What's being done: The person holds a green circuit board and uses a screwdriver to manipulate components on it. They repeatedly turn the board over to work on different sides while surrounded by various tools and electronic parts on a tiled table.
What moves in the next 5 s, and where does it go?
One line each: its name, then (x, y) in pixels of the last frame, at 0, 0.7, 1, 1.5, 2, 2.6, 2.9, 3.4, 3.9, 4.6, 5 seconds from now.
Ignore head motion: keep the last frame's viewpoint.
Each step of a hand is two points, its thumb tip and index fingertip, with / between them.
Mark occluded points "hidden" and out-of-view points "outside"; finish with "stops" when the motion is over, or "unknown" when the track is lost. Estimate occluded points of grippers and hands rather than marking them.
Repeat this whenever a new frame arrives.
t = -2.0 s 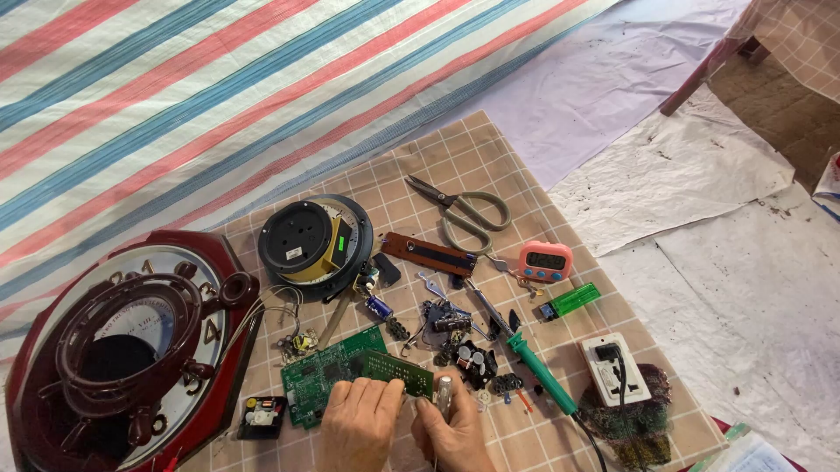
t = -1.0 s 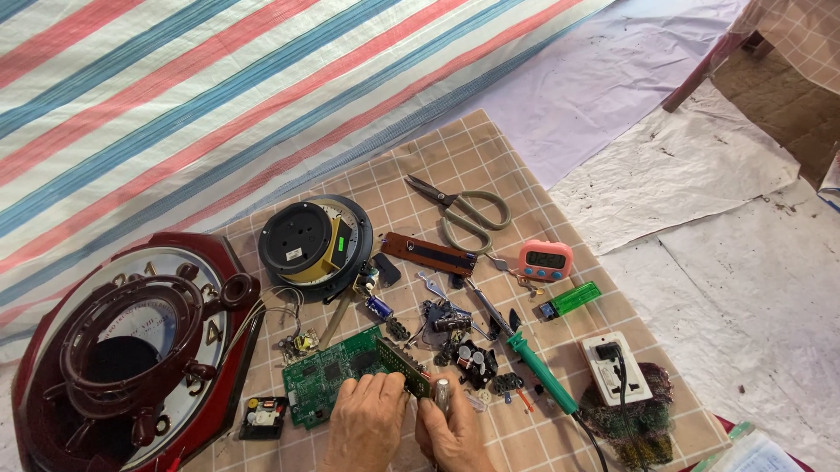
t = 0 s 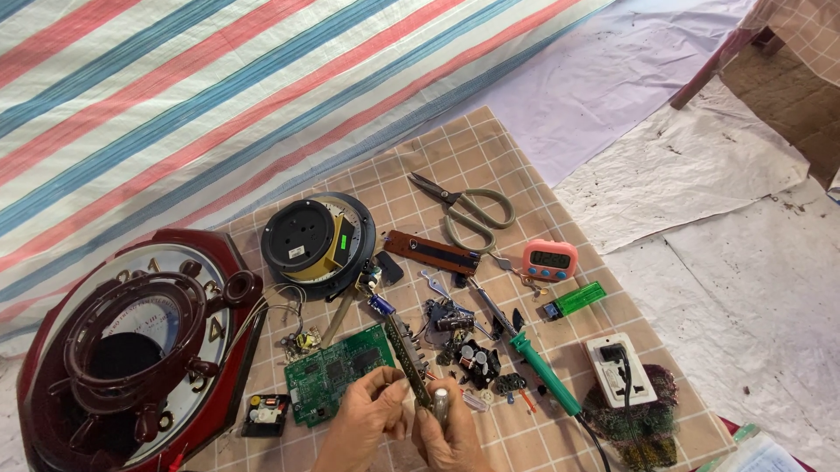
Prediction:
narrow green circuit board: (408, 361) (415, 360) (411, 368) (388, 406) (376, 399) (376, 413) (382, 417) (373, 412) (382, 398) (387, 394) (389, 393)
clear-handled screwdriver with yellow neck: (440, 408) (452, 399) (456, 392) (445, 392) (407, 373) (406, 377) (420, 377) (416, 380) (446, 384) (380, 420) (382, 423)
left hand: (408, 378)/(409, 386) (382, 388)/(380, 398) (371, 424)/(366, 408) (359, 400)/(380, 387) (353, 406)/(375, 378) (346, 429)/(382, 422) (363, 436)/(397, 401) (371, 435)/(375, 384) (363, 401)/(385, 372) (368, 401)/(388, 372) (370, 400)/(389, 372)
right hand: (417, 409)/(420, 404) (431, 398)/(431, 387) (445, 390)/(449, 402) (435, 381)/(423, 372) (386, 375)/(392, 360) (394, 378)/(391, 361) (401, 382)/(406, 351) (401, 385)/(400, 362) (440, 384)/(440, 369) (383, 433)/(395, 413) (385, 434)/(396, 416)

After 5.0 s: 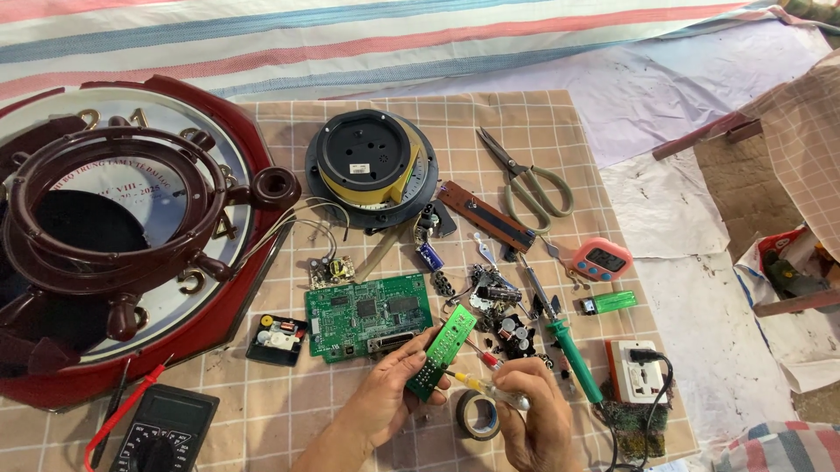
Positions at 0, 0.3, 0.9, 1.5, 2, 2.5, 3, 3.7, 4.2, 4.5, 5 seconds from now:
clear-handled screwdriver with yellow neck: (491, 389) (496, 387) (494, 386) (495, 382) (493, 379) (496, 373) (496, 375) (497, 371) (494, 375) (497, 372) (505, 380)
right hand: (505, 403)/(501, 385) (509, 401)/(506, 383) (509, 397)/(505, 383) (512, 396)/(508, 378) (510, 400)/(494, 384) (520, 395)/(519, 375) (524, 394)/(514, 383) (526, 376)/(518, 365) (516, 386)/(513, 384) (528, 380)/(510, 378) (526, 388)/(515, 378)

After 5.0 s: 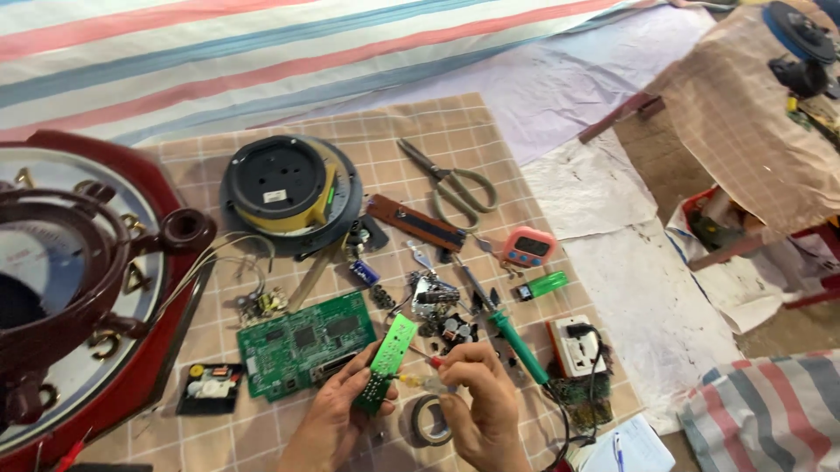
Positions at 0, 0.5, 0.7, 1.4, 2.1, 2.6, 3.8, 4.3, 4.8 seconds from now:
right hand: (448, 388)/(442, 379) (461, 380)/(442, 384) (451, 383)/(444, 387) (448, 385)/(440, 382) (462, 386)/(446, 391) (446, 393)/(440, 403) (445, 389)/(430, 383) (444, 383)/(431, 388) (449, 383)/(441, 390)

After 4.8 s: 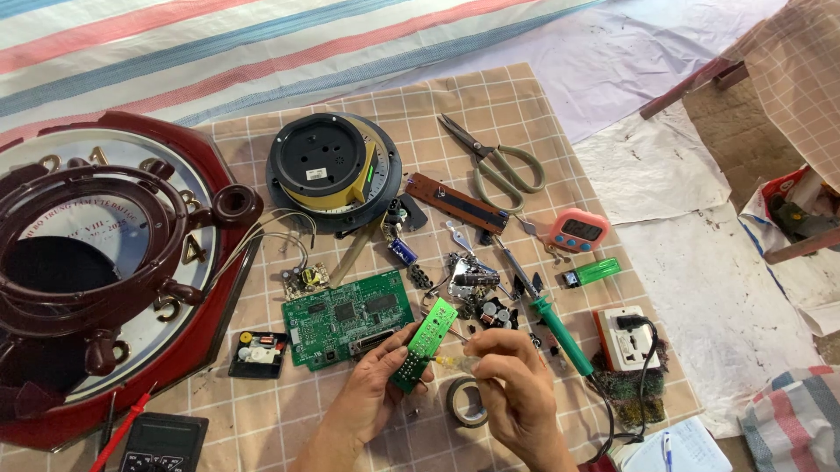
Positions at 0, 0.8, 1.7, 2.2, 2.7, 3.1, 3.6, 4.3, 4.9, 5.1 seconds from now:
narrow green circuit board: (424, 345) (424, 345) (423, 346) (422, 345) (424, 345) (425, 346) (426, 346) (449, 373) (466, 376) (452, 366)
clear-handled screwdriver with yellow neck: (463, 363) (451, 393) (441, 388) (438, 390) (441, 393) (444, 398) (436, 394) (465, 430) (457, 426) (441, 417)
left hand: (408, 349)/(419, 325) (406, 349)/(419, 326) (406, 347)/(422, 326) (404, 347)/(421, 325) (404, 347)/(422, 326) (405, 347)/(423, 326) (406, 347)/(422, 327) (427, 380)/(424, 351) (454, 429)/(448, 381) (450, 421)/(453, 396)
right hand: (485, 369)/(477, 375) (479, 404)/(469, 405) (464, 405)/(456, 408) (461, 408)/(451, 412) (458, 409)/(455, 401) (463, 416)/(447, 393) (457, 407)/(453, 414) (480, 435)/(475, 432) (474, 425)/(463, 424) (494, 379)/(476, 355)

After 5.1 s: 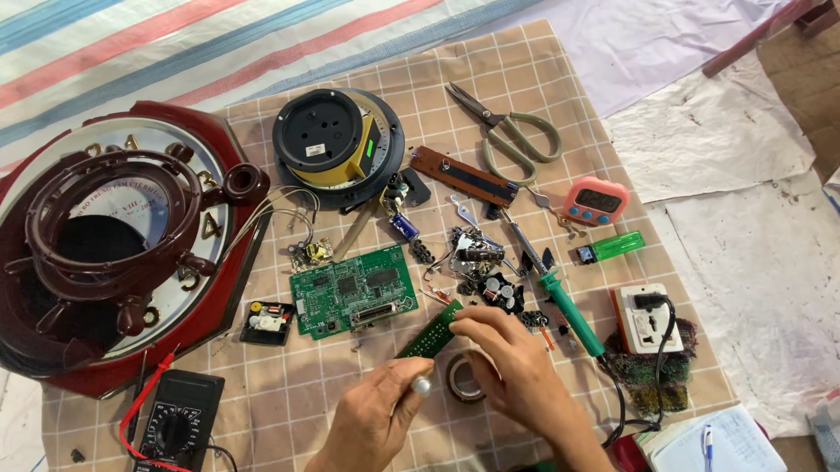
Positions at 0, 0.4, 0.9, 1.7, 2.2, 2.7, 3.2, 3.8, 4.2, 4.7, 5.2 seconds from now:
clear-handled screwdriver with yellow neck: (415, 384) (385, 376) (360, 356) (356, 350) (362, 350) (364, 354) (369, 355) (374, 352) (376, 322) (377, 321) (377, 313)
left hand: (424, 389)/(429, 365) (395, 383)/(395, 359) (371, 360)/(372, 335) (368, 354)/(368, 335) (375, 354)/(373, 336) (380, 355)/(374, 341) (386, 354)/(380, 342) (396, 350)/(379, 343) (384, 324)/(392, 308) (405, 322)/(384, 319) (396, 311)/(374, 315)
right hand: (475, 350)/(454, 325) (463, 331)/(433, 312) (453, 339)/(433, 321) (446, 361)/(434, 325) (446, 362)/(432, 328) (445, 368)/(435, 322) (437, 389)/(436, 332) (428, 362)/(432, 329) stops

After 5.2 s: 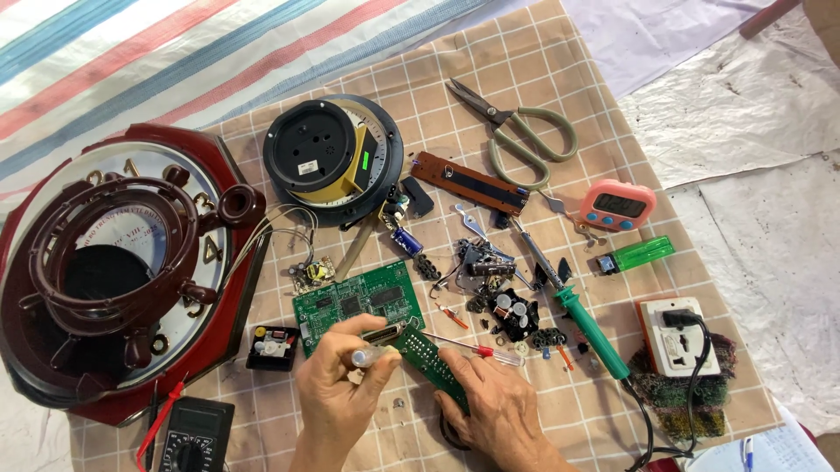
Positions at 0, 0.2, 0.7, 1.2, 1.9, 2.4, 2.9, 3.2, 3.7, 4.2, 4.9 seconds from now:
left hand: (391, 352)/(368, 356) (385, 352)/(362, 308) (388, 349)/(368, 310) (398, 359)/(381, 350) (371, 356)/(385, 339) (386, 364)/(392, 349) (387, 364)/(386, 354) (375, 358)/(380, 310) (374, 359)/(394, 325) (371, 359)/(391, 323) (400, 368)/(383, 365)

